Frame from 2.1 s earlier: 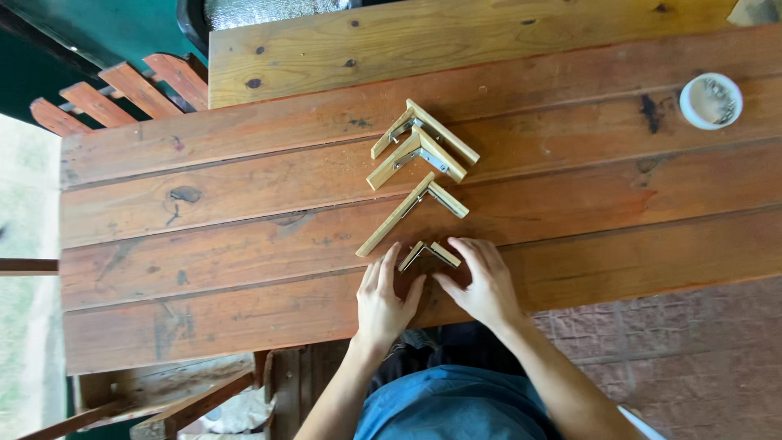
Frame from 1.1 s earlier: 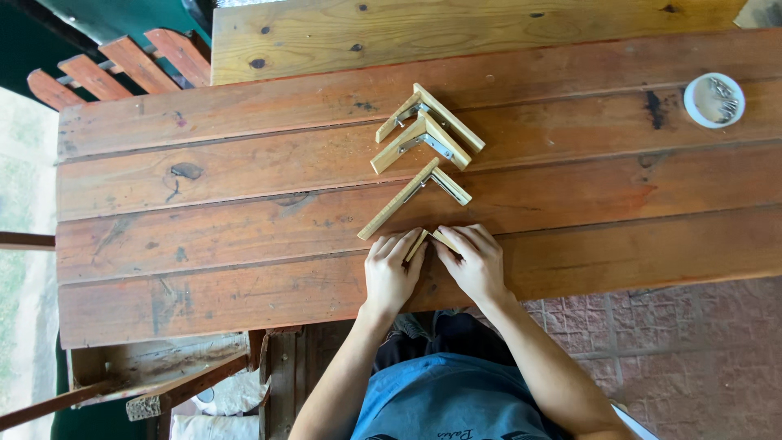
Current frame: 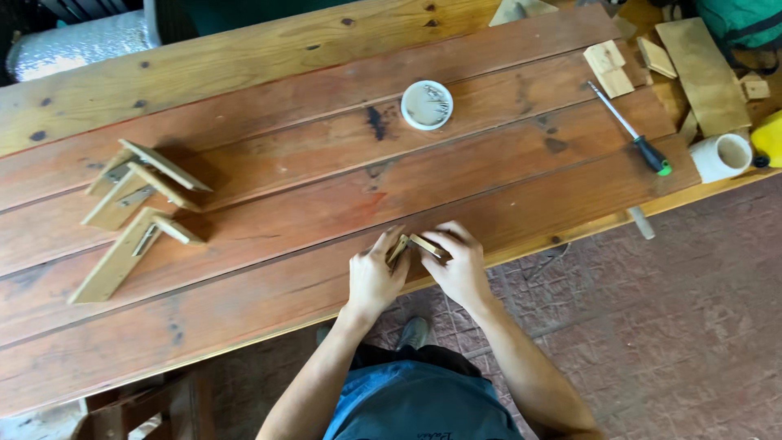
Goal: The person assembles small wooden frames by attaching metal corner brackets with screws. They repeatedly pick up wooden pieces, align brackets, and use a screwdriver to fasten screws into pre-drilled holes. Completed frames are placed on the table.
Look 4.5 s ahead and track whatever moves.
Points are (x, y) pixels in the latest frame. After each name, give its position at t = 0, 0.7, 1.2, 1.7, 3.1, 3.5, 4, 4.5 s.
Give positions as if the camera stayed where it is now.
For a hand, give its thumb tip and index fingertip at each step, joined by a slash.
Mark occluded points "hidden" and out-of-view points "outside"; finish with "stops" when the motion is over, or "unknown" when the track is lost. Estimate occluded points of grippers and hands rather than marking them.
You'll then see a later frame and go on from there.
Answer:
small square wooden piece with hole: (425, 246) (472, 155) (500, 133) (533, 125) (507, 120) (473, 128) (481, 123) (489, 129)
small wooden piece with metal corner bracket: (397, 249) (455, 187) (495, 166) (524, 164) (525, 140) (492, 148) (497, 143) (501, 144)
screwdriver with black and green handle: (635, 136) (635, 136) (635, 136) (635, 136) (618, 143) (563, 170) (555, 177) (546, 193)
left hand: (405, 253)/(405, 226) (462, 181)/(452, 160) (501, 149)/(486, 138) (520, 150)/(512, 139) (523, 133)/(507, 122) (487, 139)/(470, 128) (492, 137)/(477, 120) (493, 142)/(484, 127)
right hand: (421, 245)/(421, 236) (467, 162)/(472, 150) (496, 139)/(493, 123) (531, 137)/(527, 106) (627, 152)/(629, 152) (577, 178)/(571, 189) (568, 185)/(561, 194) (553, 204)/(551, 204)

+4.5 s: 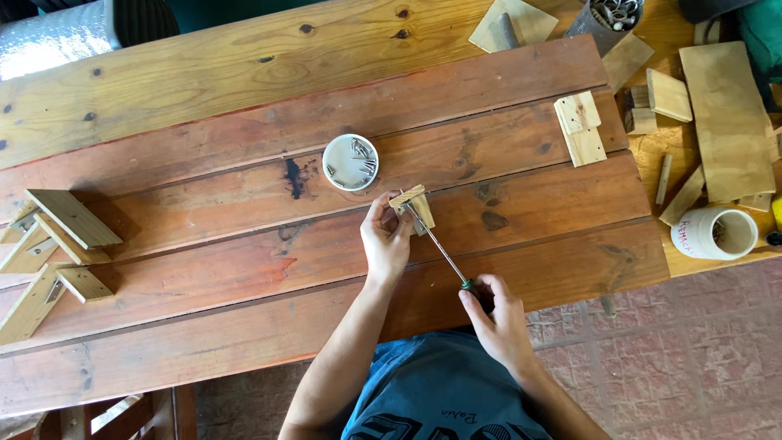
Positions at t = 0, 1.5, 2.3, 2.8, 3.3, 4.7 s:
small square wooden piece with hole: (407, 197) (405, 196) (412, 198) (411, 199) (405, 193) (395, 186)
left hand: (411, 212)/(401, 195) (413, 215)/(399, 195) (416, 216)/(405, 193) (411, 214)/(404, 195) (408, 209)/(396, 188) (399, 205)/(387, 184)
right hand: (463, 295)/(469, 287) (467, 292)/(469, 291) (464, 303)/(456, 287) (462, 297)/(452, 286) (451, 294)/(451, 283) (451, 289)/(454, 273)

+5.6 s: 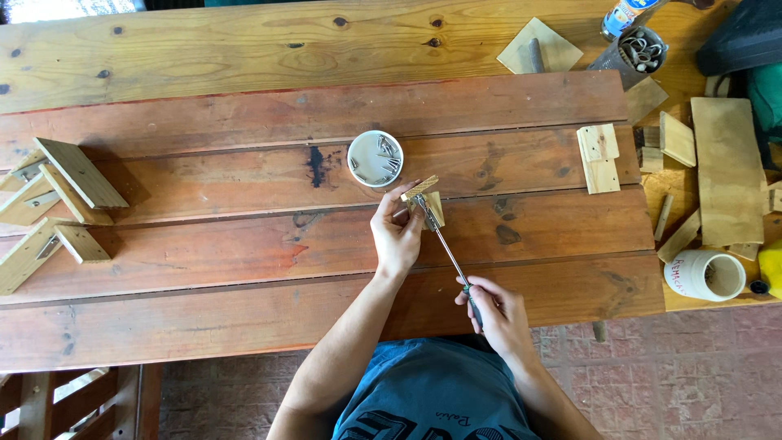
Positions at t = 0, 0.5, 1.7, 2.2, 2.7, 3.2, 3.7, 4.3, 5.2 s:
small square wooden piece with hole: (419, 188) (421, 188) (480, 201) (468, 201) (406, 216) (352, 203) (345, 196) (352, 194) (486, 231)
small wooden piece with metal corner bracket: (431, 210) (433, 211) (499, 228) (489, 225) (406, 237) (364, 220) (361, 218) (365, 222) (425, 246)
screwdriver with black and green handle: (462, 276) (462, 275) (586, 235) (582, 230) stops
small metal screw: hidden hidden hidden hidden hidden (350, 217) (382, 176) hidden hidden
left hand: (424, 204)/(414, 185) (426, 205)/(416, 184) (496, 217)/(484, 198) (482, 217)/(466, 199) (409, 230)/(399, 212) (359, 217)/(347, 198) (354, 212)/(342, 195) (364, 216)/(352, 197) (424, 240)/(417, 215)
right hand: (474, 289)/(461, 282) (475, 288)/(462, 281) (585, 248)/(594, 238) (555, 240)/(565, 230) (406, 227)/(409, 222) (352, 223)/(354, 224) (386, 182)/(388, 181) (370, 189)/(365, 176) (499, 235)/(505, 220)

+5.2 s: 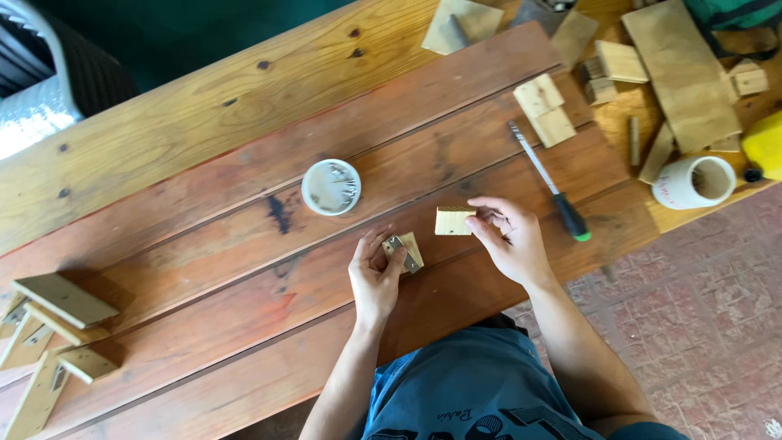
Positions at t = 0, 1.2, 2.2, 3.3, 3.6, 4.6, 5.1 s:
small square wooden piece with hole: (455, 221) (583, 160) stops
small wooden piece with metal corner bracket: (404, 253) (509, 209) (502, 211) (450, 232) (454, 238) (462, 231) (496, 195)
left hand: (402, 248)/(387, 226) (506, 205)/(502, 193) (499, 208)/(491, 195) (452, 239)/(437, 216) (451, 246)/(446, 220) (451, 247)/(448, 236) (486, 211)/(481, 200)
right hand: (467, 220)/(469, 204) (593, 178)/(605, 147) (526, 210)/(532, 185) (461, 234)/(456, 211) (465, 236)/(457, 217) (482, 228)/(484, 204) (559, 204)/(583, 180)

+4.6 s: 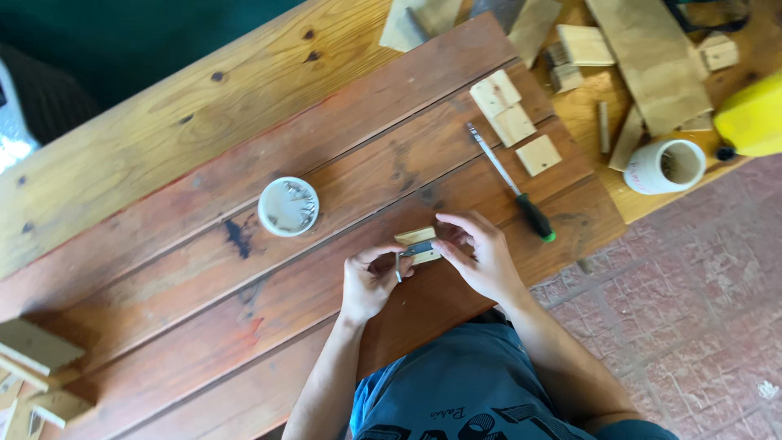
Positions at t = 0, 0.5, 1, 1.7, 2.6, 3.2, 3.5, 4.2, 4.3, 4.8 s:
small wooden piece with metal corner bracket: (418, 246) (452, 205) (437, 200) (397, 188) (388, 187) (389, 188) (388, 188) (383, 188) (381, 189) (375, 188)
screwdriver with black and green handle: (516, 191) (517, 192) (510, 193) (480, 258) (461, 263) (454, 266) stops
left hand: (409, 261)/(405, 251) (442, 221)/(437, 211) (431, 217)/(426, 206) (392, 208)/(386, 199) (381, 208)/(368, 192) (380, 206)/(372, 192) (379, 204)/(369, 190) (375, 204)/(365, 194) (374, 204)/(363, 194) (368, 205)/(357, 194)
right hand: (436, 242)/(438, 216) (515, 208)/(538, 184) (514, 207)/(519, 193) (481, 268)/(483, 260) (470, 275)/(463, 269) (466, 282)/(456, 272) (461, 282)/(459, 269) (462, 268)/(448, 288) (464, 275)/(451, 277) (462, 271)/(453, 292)

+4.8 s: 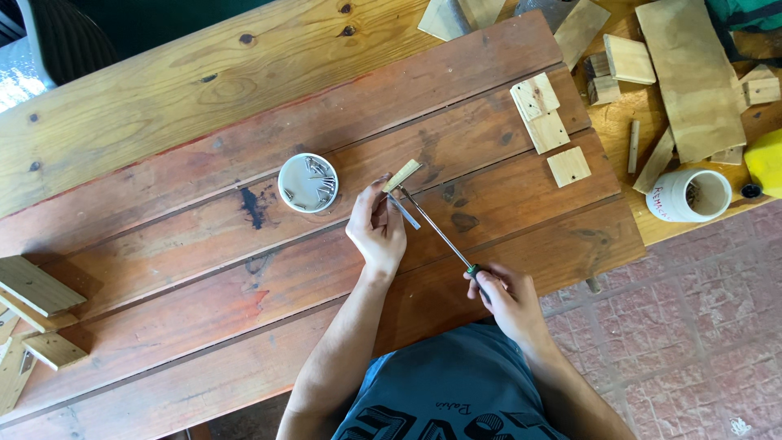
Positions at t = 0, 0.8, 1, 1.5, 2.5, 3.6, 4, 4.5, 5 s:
screwdriver with black and green handle: (467, 263) (466, 260) (465, 258) (465, 251) (463, 257) (464, 262) (466, 264) (465, 267) (505, 243)
right hand: (476, 274)/(465, 293) (471, 282)/(471, 288) (472, 277)/(475, 280) (476, 268)/(478, 263) (472, 279)/(469, 270) (477, 278)/(471, 267) (471, 279)/(473, 263) (471, 280)/(472, 268) (512, 257)/(515, 249)

